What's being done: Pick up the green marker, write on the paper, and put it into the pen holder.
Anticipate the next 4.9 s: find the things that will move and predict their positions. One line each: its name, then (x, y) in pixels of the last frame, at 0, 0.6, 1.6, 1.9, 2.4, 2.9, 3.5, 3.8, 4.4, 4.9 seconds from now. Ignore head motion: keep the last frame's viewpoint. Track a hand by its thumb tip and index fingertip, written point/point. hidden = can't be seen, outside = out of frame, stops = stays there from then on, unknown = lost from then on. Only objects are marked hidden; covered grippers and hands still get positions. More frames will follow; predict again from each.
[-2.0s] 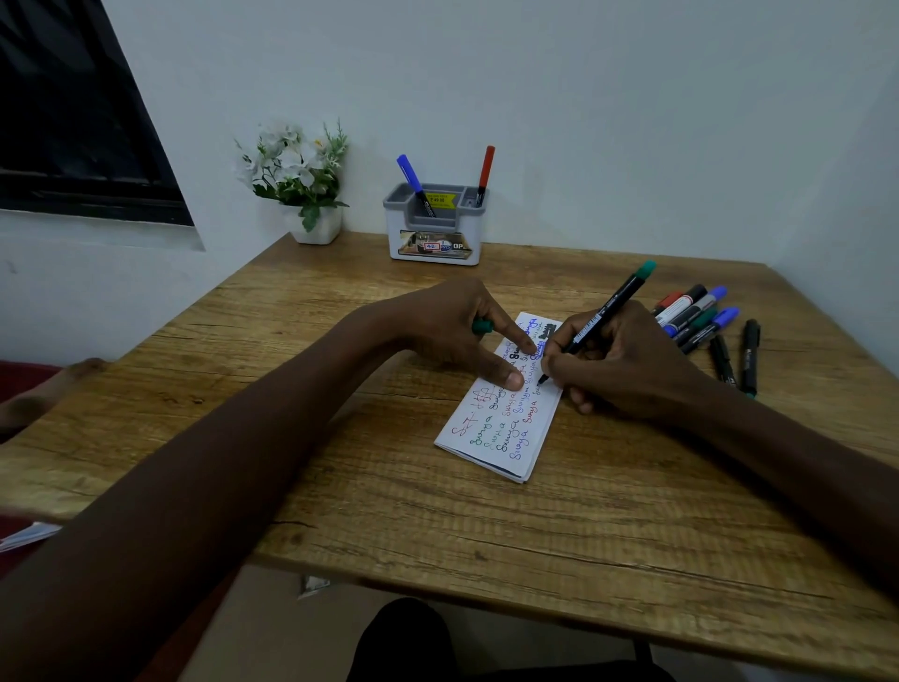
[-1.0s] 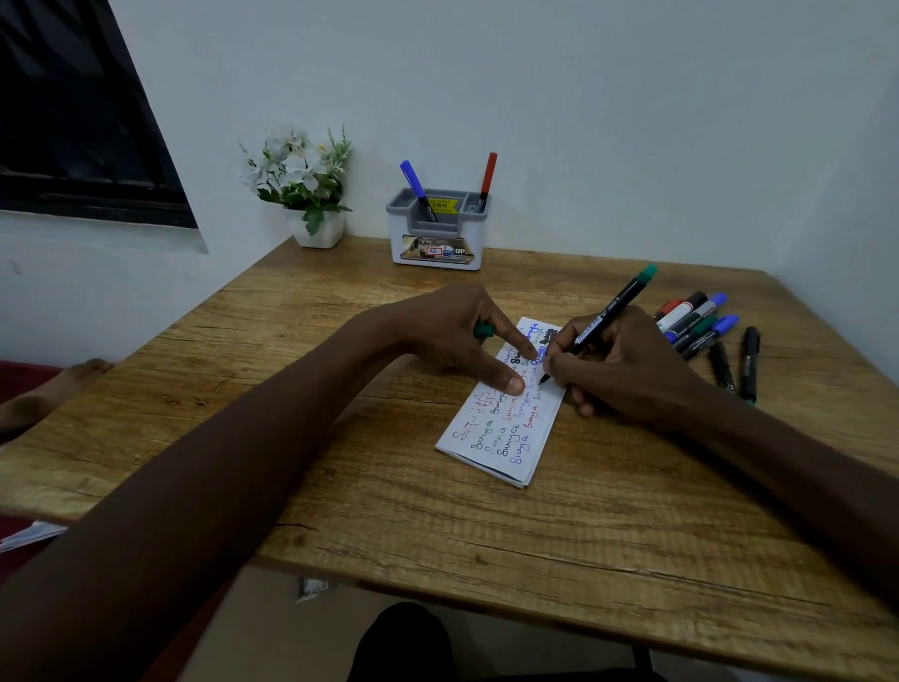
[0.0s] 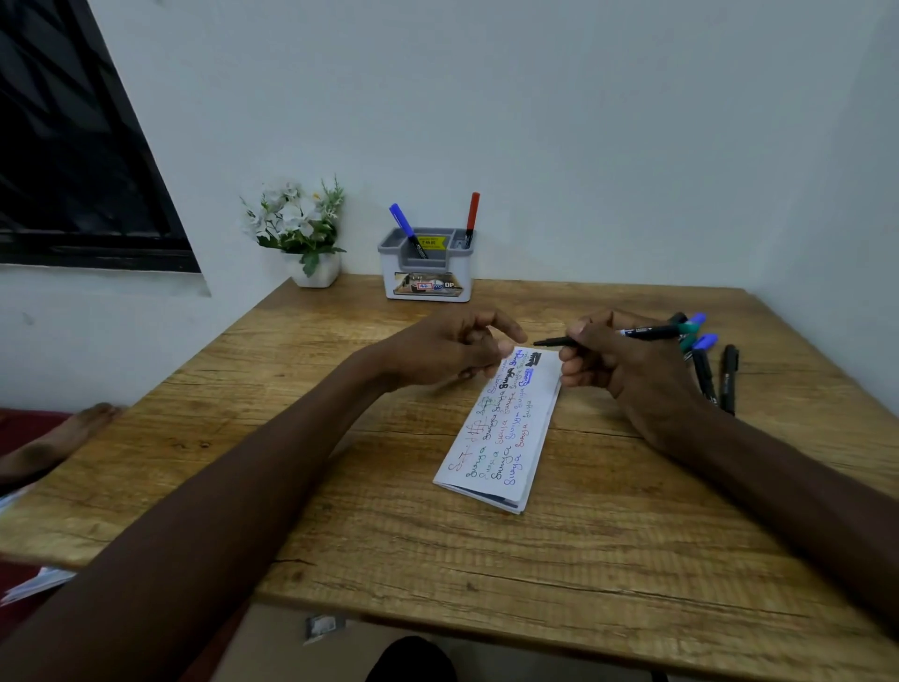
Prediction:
green marker: (618, 335) (573, 350) (528, 329) (372, 227) (375, 216) (396, 221) (403, 217) (414, 213) stops
blue marker: (410, 235) (410, 235) (410, 235) (410, 235) (410, 235) (410, 235) (410, 235) (410, 235) (430, 225) (444, 222)
left hand: (506, 347)/(518, 344) (514, 359)/(519, 353) (517, 327)/(507, 301) (370, 226)/(355, 223) (373, 215)/(362, 203) (402, 229)/(390, 223) (393, 222)/(392, 224) (398, 227)/(395, 217) (414, 216)/(420, 216) (454, 218)/(437, 227)
right hand: (574, 327)/(566, 338) (555, 348)/(556, 353) (556, 336)/(544, 319) (543, 351)/(539, 324) (537, 363)/(533, 335) (532, 370)/(529, 339) (532, 372)/(529, 343) (530, 374)/(527, 353) (530, 376)/(527, 359) (529, 377)/(527, 361)

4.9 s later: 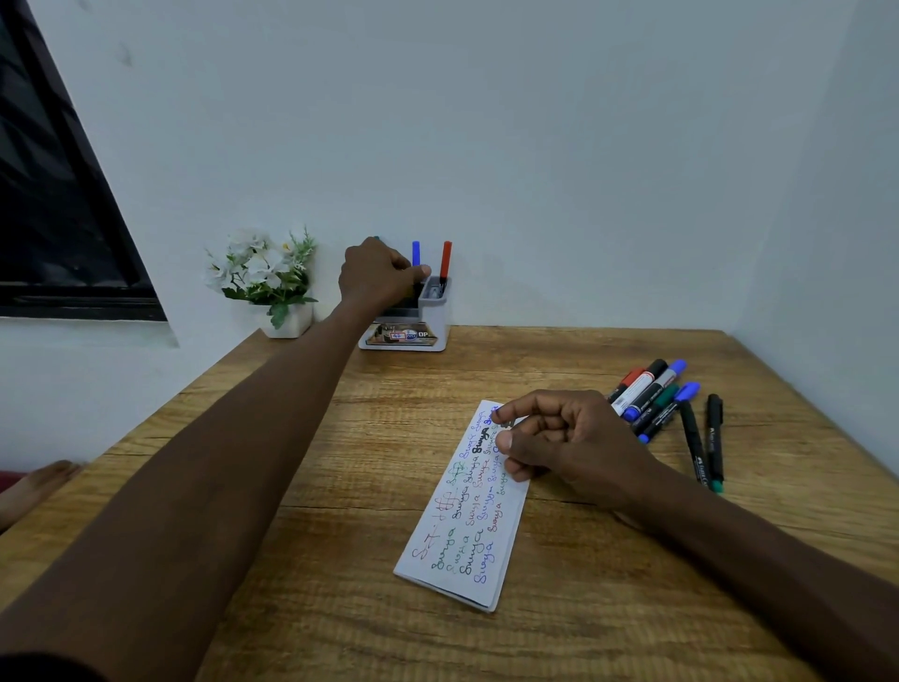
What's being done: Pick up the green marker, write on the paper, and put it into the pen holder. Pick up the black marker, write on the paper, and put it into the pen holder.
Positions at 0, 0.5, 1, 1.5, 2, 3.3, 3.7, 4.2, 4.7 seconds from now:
blue marker: (416, 271) (401, 236) (417, 246) (425, 267) stops
black marker: (694, 443) (694, 443) (694, 443) (694, 443) (694, 443) (690, 466) (665, 417) (592, 398) (576, 416)
left hand: (426, 267)/(410, 276) (400, 221)/(393, 222) (423, 240)/(411, 240) (423, 265)/(413, 262) (485, 292)/(479, 279) (659, 445)/(692, 450) (614, 363)/(633, 362) (529, 401)/(548, 393) (516, 415)/(499, 439)
right hand: (502, 441)/(500, 422) (502, 441)/(499, 423) (503, 441)/(500, 423) (503, 442)/(499, 424) (503, 440)/(500, 424) (500, 483)/(486, 454) (497, 485)/(486, 459) (544, 360)/(555, 427) (528, 382)/(527, 453)

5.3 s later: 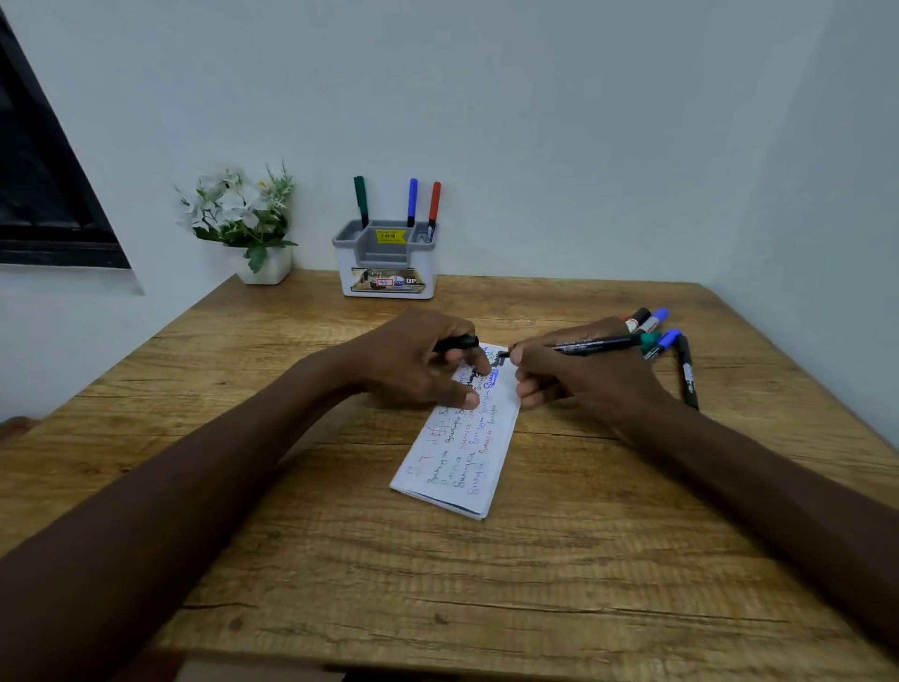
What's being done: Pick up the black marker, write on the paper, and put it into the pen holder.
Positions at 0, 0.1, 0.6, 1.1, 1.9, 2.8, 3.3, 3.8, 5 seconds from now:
black marker: (579, 347) (573, 349) (541, 339) (536, 341) (537, 336) (539, 333) (538, 330) (552, 322) (560, 332)
left hand: (483, 402)/(474, 379) (477, 403)/(463, 377) (466, 409)/(440, 373) (466, 410)/(440, 370) (468, 414)/(440, 373) (466, 415)/(439, 375) (464, 415)/(438, 375) (471, 415)/(439, 379) (482, 345)/(478, 377)
right hand: (518, 354)/(517, 363) (519, 369)/(516, 369) (498, 381)/(500, 388) (496, 387)/(497, 391) (497, 379)/(500, 384) (502, 374)/(504, 384) (501, 369)/(504, 380) (507, 359)/(510, 366) (503, 349)/(518, 344)

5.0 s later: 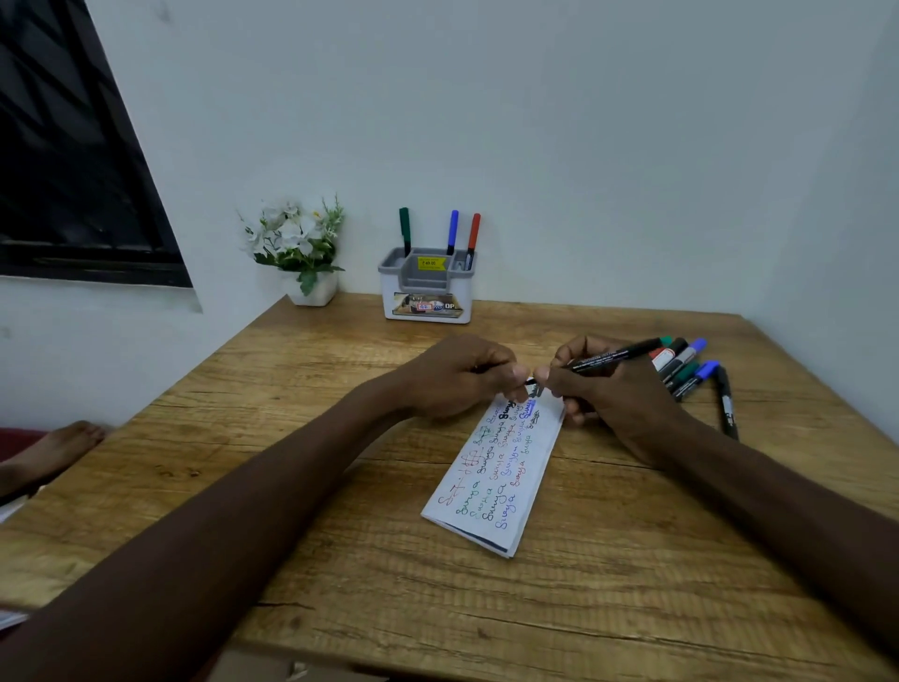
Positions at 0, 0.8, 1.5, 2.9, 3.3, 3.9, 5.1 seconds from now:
black marker: (600, 361) (565, 354) (553, 345) (410, 227) (386, 227) (398, 236) (411, 202)
left hand: (521, 370)/(517, 401) (505, 355)/(514, 351) (499, 346)/(506, 340) (392, 231)/(388, 219) (380, 226)/(378, 218) (405, 242)/(393, 242) (409, 192)/(399, 186)
right hand: (542, 374)/(556, 370) (572, 348)/(570, 354) (572, 356)/(565, 346) (535, 373)/(545, 327) (530, 380)/(534, 340) (529, 388)/(529, 353) (527, 390)/(528, 360)

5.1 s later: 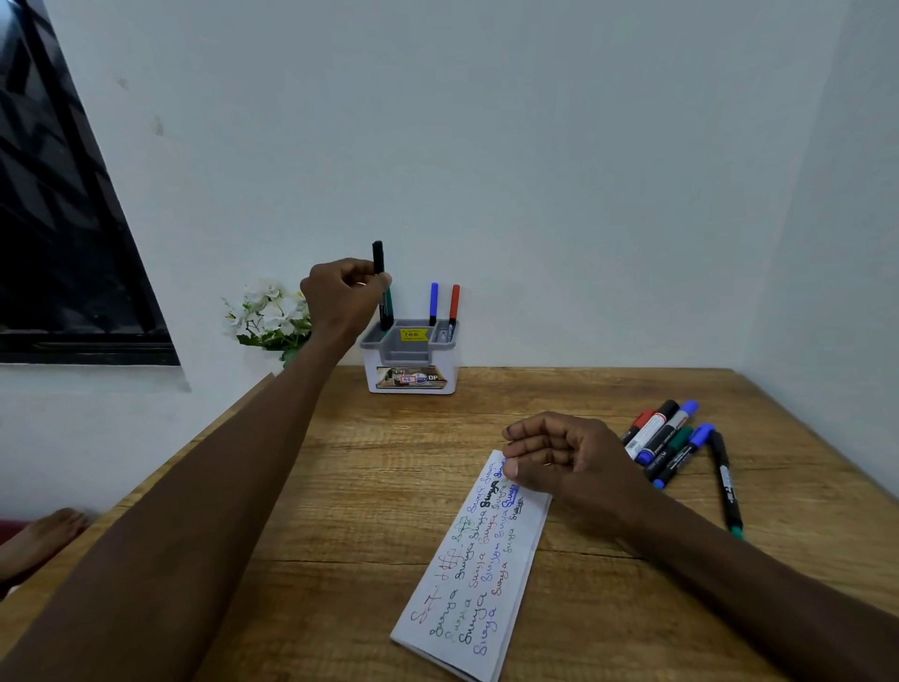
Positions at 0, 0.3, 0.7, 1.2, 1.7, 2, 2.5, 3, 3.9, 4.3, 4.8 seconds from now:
black marker: (382, 285) (408, 292) (411, 315) (362, 295) (377, 313) stops
left hand: (384, 272)/(375, 267) (409, 279)/(401, 273) (411, 307)/(404, 302) (367, 287)/(356, 286) (388, 312)/(373, 311) (381, 318)/(376, 317) (375, 330)/(378, 324) (401, 325)/(402, 320) (661, 421)/(652, 413) (729, 460)/(691, 449) unknown
right hand: (508, 473)/(508, 439) (509, 472)/(508, 439) (508, 471)/(508, 439) (508, 471)/(508, 439) (507, 472)/(506, 441) (507, 472)/(507, 441) (507, 472)/(506, 442) (505, 473)/(507, 442) (509, 483)/(510, 456) (550, 470)/(547, 444) unknown

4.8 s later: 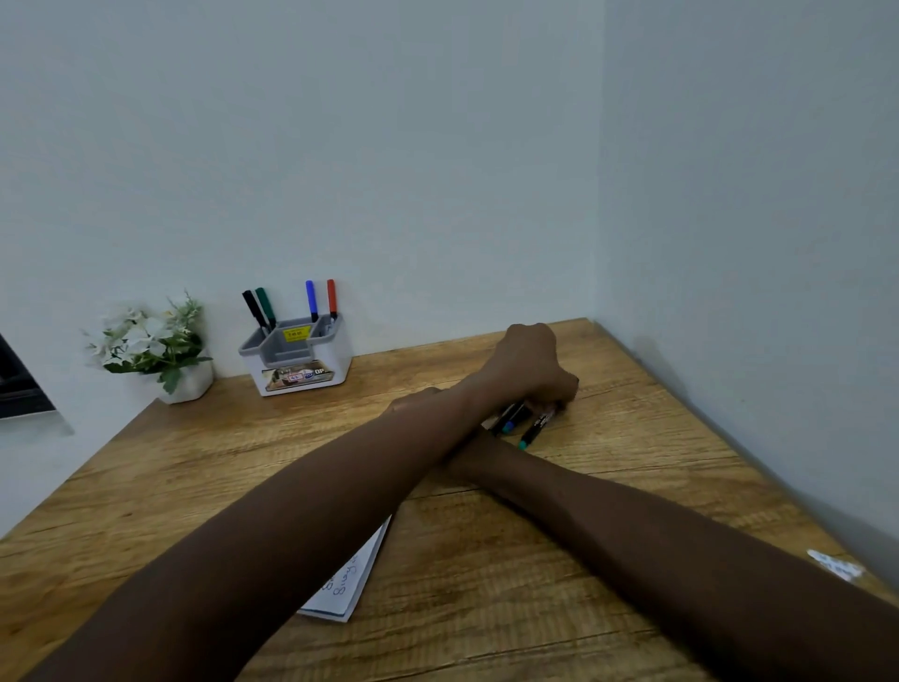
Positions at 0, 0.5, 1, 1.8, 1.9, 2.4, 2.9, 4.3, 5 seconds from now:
black marker: (554, 413) (546, 413) (416, 374) (422, 405) (421, 404) (438, 395) (415, 408) (418, 400) (421, 396)
folded white paper with writing: (351, 570) (351, 570) (351, 570) (351, 570) (351, 570) (328, 548) (332, 551) (341, 550) (341, 550)

